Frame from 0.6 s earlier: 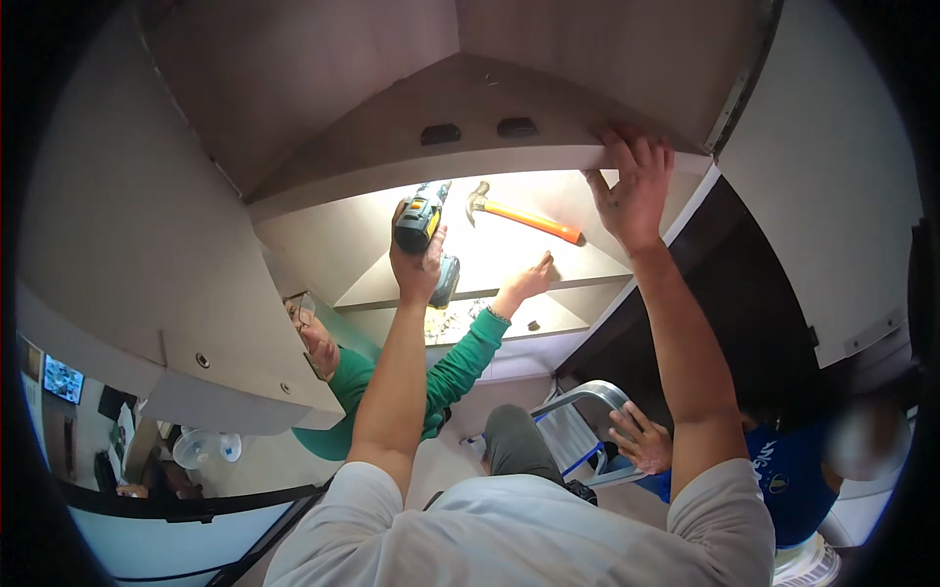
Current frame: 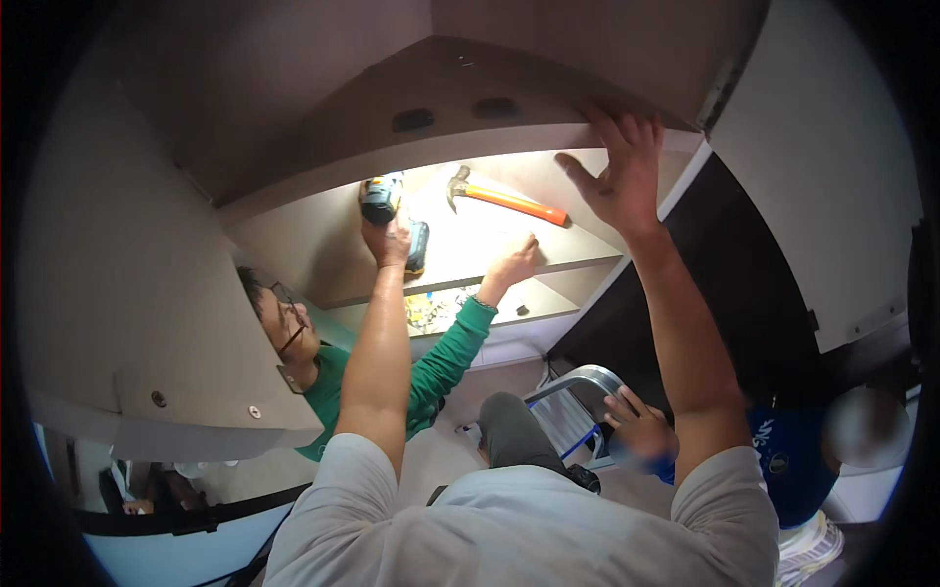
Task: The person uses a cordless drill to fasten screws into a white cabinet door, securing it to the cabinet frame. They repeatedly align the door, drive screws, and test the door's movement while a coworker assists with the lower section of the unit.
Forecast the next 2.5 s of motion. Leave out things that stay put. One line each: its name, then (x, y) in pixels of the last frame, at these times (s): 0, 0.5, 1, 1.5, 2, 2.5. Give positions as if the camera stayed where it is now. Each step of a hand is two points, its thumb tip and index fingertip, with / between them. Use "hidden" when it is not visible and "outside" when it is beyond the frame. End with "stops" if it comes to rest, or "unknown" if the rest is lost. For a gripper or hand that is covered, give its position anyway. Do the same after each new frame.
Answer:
white cabinet door: (820, 183) (820, 183) (773, 147) (638, 32) (652, 51) (539, 82)
white cabinet door with two round fittings: (147, 286) (147, 286) (147, 286) (143, 317) (141, 344) (141, 344)
left hand: (400, 201)/(373, 183) (402, 219)/(352, 201) (335, 378)/(292, 252) (299, 481)/(248, 300) (256, 457)/(200, 320) (312, 163)/(289, 152)
right hand: (571, 152)/(583, 107) (898, 330)/(897, 308) (763, 298)/(787, 226) (460, 64)/(486, 52) (450, 68)/(484, 56) (460, 66)/(484, 73)

